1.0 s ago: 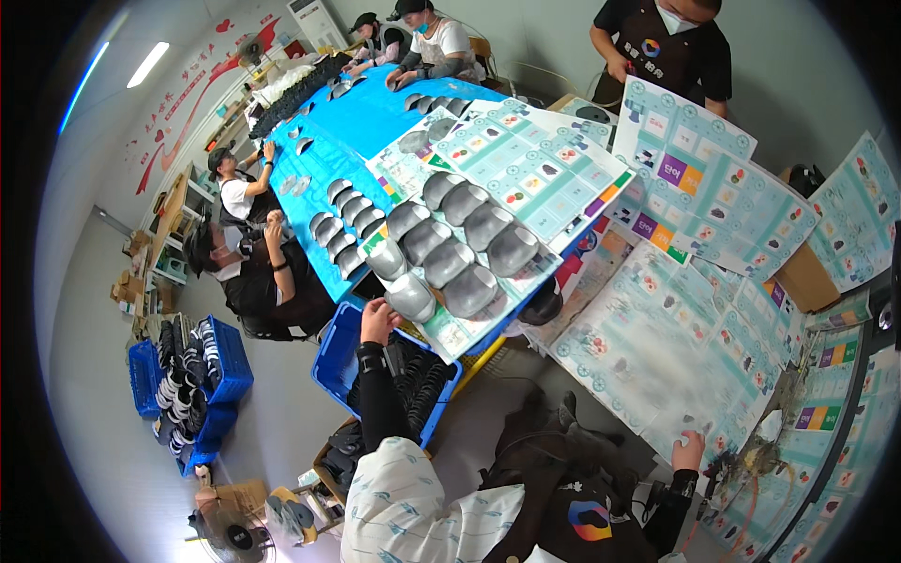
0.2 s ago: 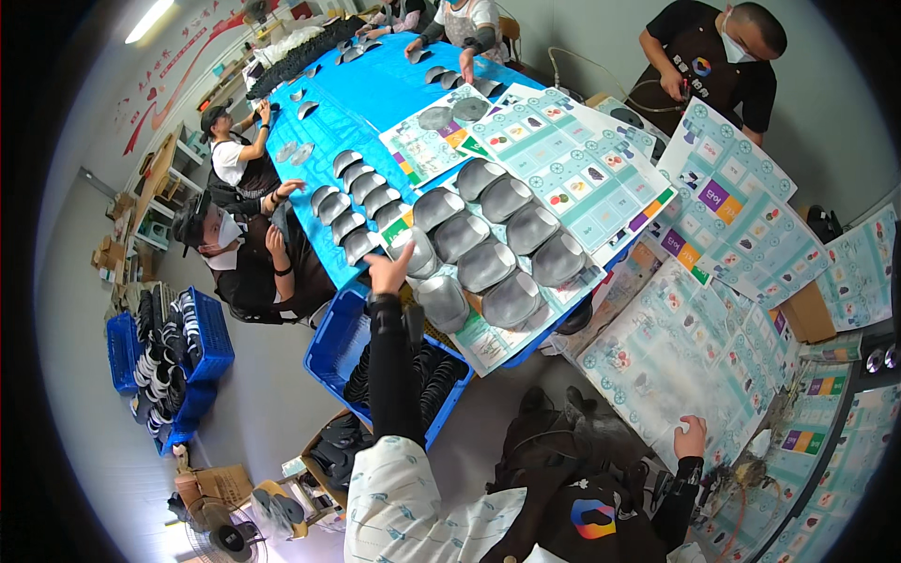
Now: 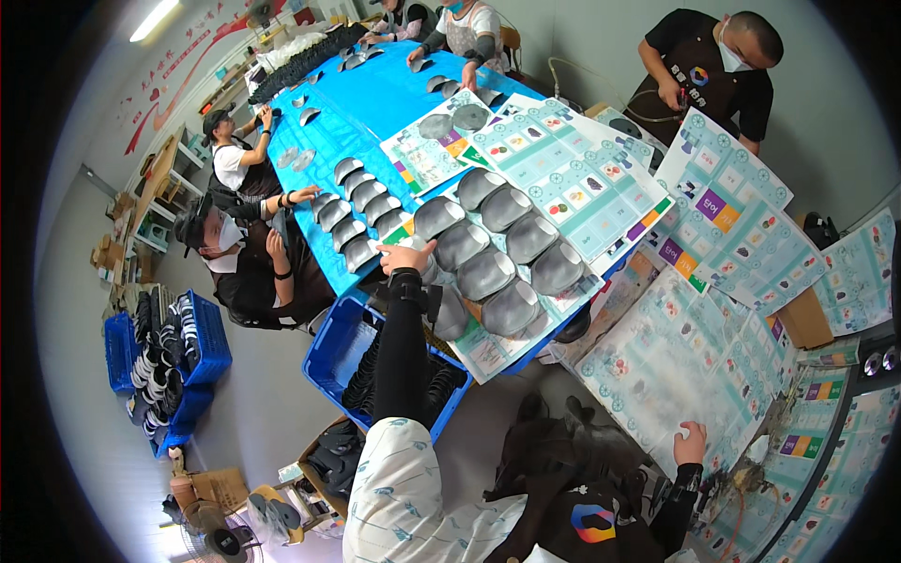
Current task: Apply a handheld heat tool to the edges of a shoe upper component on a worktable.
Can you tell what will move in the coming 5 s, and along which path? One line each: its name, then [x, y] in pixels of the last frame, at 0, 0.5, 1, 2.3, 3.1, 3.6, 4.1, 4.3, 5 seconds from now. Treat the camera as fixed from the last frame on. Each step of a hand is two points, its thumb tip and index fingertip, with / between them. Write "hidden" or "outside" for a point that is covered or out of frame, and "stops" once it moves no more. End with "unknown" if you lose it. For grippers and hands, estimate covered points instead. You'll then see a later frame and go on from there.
black shoe toe piece: [573, 325] [573, 325] [573, 325] [580, 318] [640, 414] [681, 461] [685, 458] stops
handheld spray gun with orange hose: [712, 486] [712, 486] [712, 486] [712, 486] [718, 495] [717, 482] [733, 487] [728, 482] [735, 478]
left hand: [433, 240]/[373, 245] [418, 233]/[363, 237] [461, 292]/[400, 285] [587, 347]/[586, 325] [632, 406]/[625, 393] [682, 455]/[679, 444] [684, 450]/[680, 443] stops
right hand: [680, 432]/[684, 425] [679, 444]/[683, 437] [680, 435]/[684, 428] [680, 473]/[686, 467] [690, 507]/[696, 500] [692, 491]/[712, 481] [713, 493]/[714, 485] [711, 486]/[711, 476] [716, 482]/[715, 479]

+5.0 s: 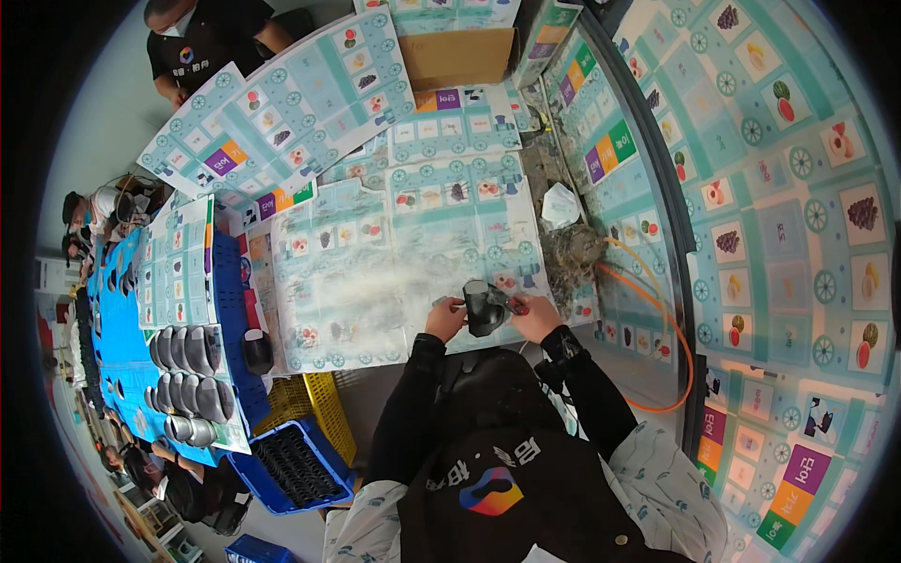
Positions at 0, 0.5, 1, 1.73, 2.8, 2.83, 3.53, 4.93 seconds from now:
handheld spray gun with orange hose: [508, 303] [518, 304] [510, 321] [510, 333] [505, 312] [505, 310] [498, 300] [516, 317]
left hand: [464, 305]/[462, 300] [468, 305]/[465, 299] [463, 304]/[461, 299] [472, 306]/[464, 301] [456, 307]/[449, 302] [455, 307]/[448, 302] [405, 319]/[405, 315] [439, 311]/[439, 313]
right hand: [513, 311]/[514, 307] [524, 317]/[524, 306] [519, 326]/[516, 313] [523, 338]/[519, 326] [514, 321]/[511, 310] [511, 319]/[508, 308] [498, 307]/[495, 298] [528, 326]/[517, 312]

